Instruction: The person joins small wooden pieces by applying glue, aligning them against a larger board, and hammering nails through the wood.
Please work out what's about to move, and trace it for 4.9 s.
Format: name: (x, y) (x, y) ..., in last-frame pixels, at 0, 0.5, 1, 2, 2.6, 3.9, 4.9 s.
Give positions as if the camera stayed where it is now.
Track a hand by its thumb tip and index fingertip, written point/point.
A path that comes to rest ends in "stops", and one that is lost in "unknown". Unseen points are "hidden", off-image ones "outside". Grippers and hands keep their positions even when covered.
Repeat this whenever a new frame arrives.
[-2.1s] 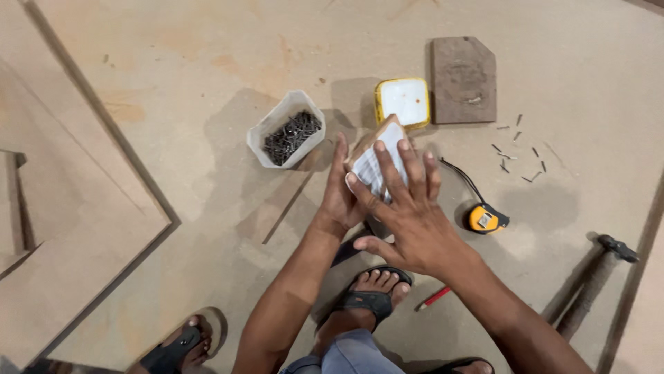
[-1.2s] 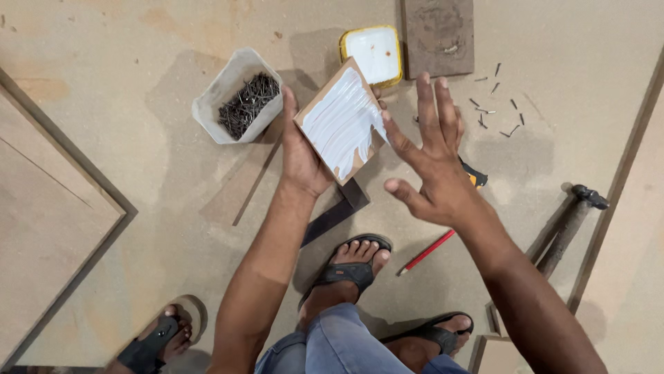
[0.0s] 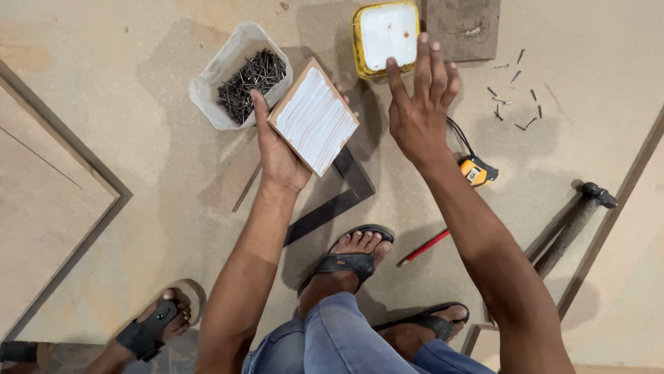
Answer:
small square wooden block with glue and nails: (313, 117) (310, 119) (308, 119) (301, 122) (298, 121) (308, 126) (299, 128)
dark brown board with a cut corner: (463, 19) (463, 19) (463, 19) (463, 19) (463, 19) outside outside
left hand: (248, 97)/(322, 80) (244, 99)/(316, 81) (241, 100)/(315, 80) (236, 106)/(305, 81) (227, 103)/(302, 77) (242, 105)/(313, 82) (231, 102)/(304, 79)
right hand: (402, 91)/(391, 61) (382, 112)/(383, 65) (396, 104)/(390, 57) (365, 93)/(380, 56) (379, 105)/(368, 75) (448, 32)/outside (393, 24)/outside

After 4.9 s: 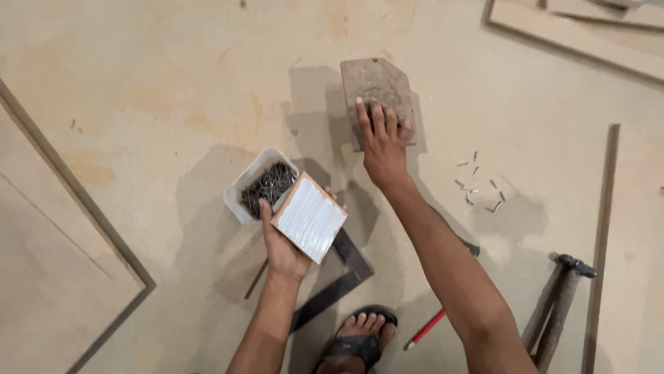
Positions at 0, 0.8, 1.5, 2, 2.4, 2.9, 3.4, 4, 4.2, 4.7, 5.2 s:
small square wooden block with glue and nails: (309, 218) (510, 283) outside outside (579, 371) (585, 373) (586, 368) (582, 352) (572, 357) (566, 366) outside
left hand: (258, 201)/(313, 182) (528, 235)/(530, 271) (638, 352)/outside (596, 335)/(597, 359) (587, 332)/(586, 354) (602, 341)/(587, 353) (602, 335)/(591, 349) (581, 310)/(608, 342) (567, 317)/(595, 346) (564, 325)/(592, 355) (601, 360)/(595, 359)
right hand: (375, 141)/(362, 101) outside outside outside outside outside outside outside outside outside outside

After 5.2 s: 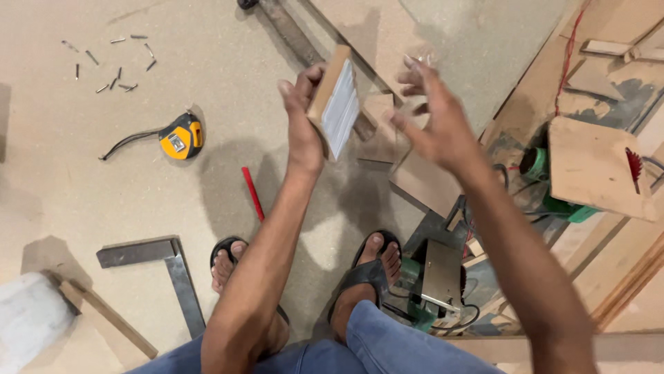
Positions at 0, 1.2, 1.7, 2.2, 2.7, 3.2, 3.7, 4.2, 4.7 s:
small square wooden block with glue and nails: (336, 102) (401, 77) (400, 44) (437, 30) (433, 39) (430, 43) (432, 40) (430, 34) (430, 34)
ball-peen hammer: (301, 50) (301, 50) (301, 50) (301, 50) (301, 50) (301, 50) (301, 50) (301, 50) (325, 27)
left hand: (283, 88)/(333, 63) (406, 132)/(375, 38) (410, 74)/(374, 13) (444, 63)/outside (439, 62)/outside (438, 63)/(418, 6) (447, 49)/(412, 5) (324, 75)/(318, 46) (275, 90)/(265, 65)
right hand: (388, 118)/(411, 60) (444, 96)/(466, 22) (396, 115)/(455, 56) (427, 86)/(495, 31) (468, 91)/(503, 42) (468, 90)/(500, 45) (469, 89)/(494, 45) (448, 98)/(455, 67) (353, 91)/(361, 28)

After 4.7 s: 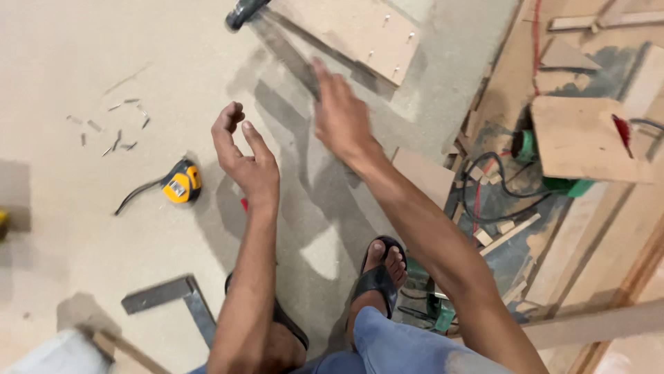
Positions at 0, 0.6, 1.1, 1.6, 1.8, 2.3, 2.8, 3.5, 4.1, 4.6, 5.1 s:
small square wooden block with glue and nails: (390, 44) (390, 44) (390, 44) (427, 48) (425, 53) (427, 50) (427, 47) (427, 52) (428, 54) (428, 51) (425, 49)
ball-peen hammer: (290, 60) (489, 30) (488, 82) stops
left hand: (252, 125)/(239, 105) (345, 67)/outside unknown
right hand: (328, 111)/(322, 56) (479, 64)/(517, 25) (438, 85)/(455, 55) (434, 80)/(450, 62) (433, 79)/(447, 64) (434, 79)/(445, 69) (433, 78)/(447, 65) (434, 78)/(446, 65) (433, 78)/(446, 64) (431, 81)/(469, 61) (429, 84)/(464, 61)

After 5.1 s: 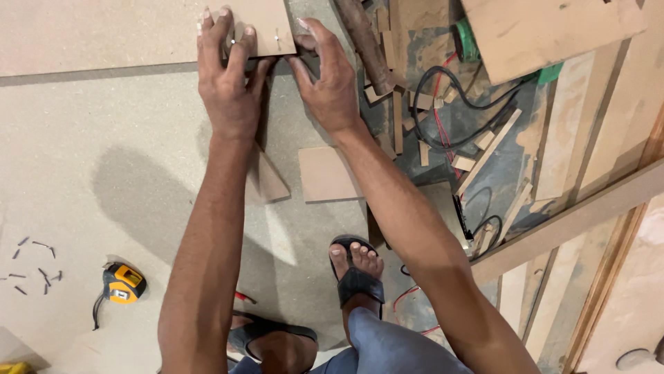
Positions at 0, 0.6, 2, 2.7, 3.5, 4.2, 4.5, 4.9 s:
small square wooden block with glue and nails: (257, 21) (257, 22) (261, 27) (260, 21) (248, 11) (246, 12) (248, 11) (253, 15)
ball-peen hammer: (360, 29) (360, 29) (360, 29) (347, 51) (332, 78) (366, 61) (467, 115) (358, 74)

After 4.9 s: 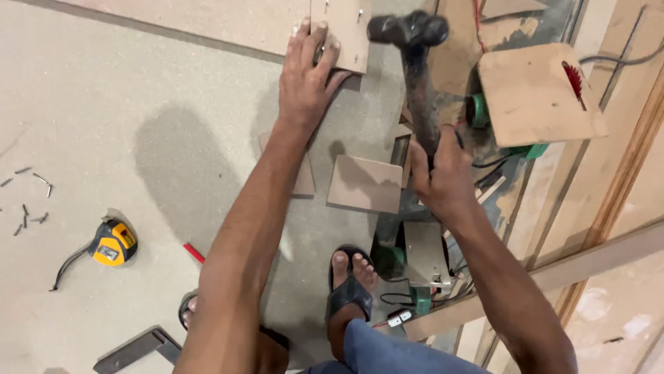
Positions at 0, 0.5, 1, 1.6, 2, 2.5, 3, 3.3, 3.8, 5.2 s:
small square wooden block with glue and nails: (340, 32) (343, 24) (336, 30) (347, 37) (348, 41) (341, 55) (347, 43) (345, 38) (344, 42) (339, 54)
ball-peen hammer: (420, 99) (399, 103) (395, 96) (506, 101) (436, 84) (431, 71) (416, 53) (422, 66) (422, 66) (411, 59)
left hand: (346, 73)/(335, 43) (349, 71)/(339, 38) (347, 75)/(337, 43) (348, 68)/(337, 39) (338, 80)/(326, 50) (335, 69)/(331, 40) (325, 62)/(322, 27) (320, 63)/(320, 29) (314, 61)/(318, 28) (308, 96)/(305, 53)
right hand: (414, 141)/(430, 127) (410, 127)/(425, 115) (400, 130)/(418, 109) (448, 138)/(462, 130) (417, 123)/(435, 102) (420, 97)/(439, 76) (413, 44)/(429, 30) (376, 72)/(405, 24) (380, 91)/(405, 48) (398, 71)/(410, 36)

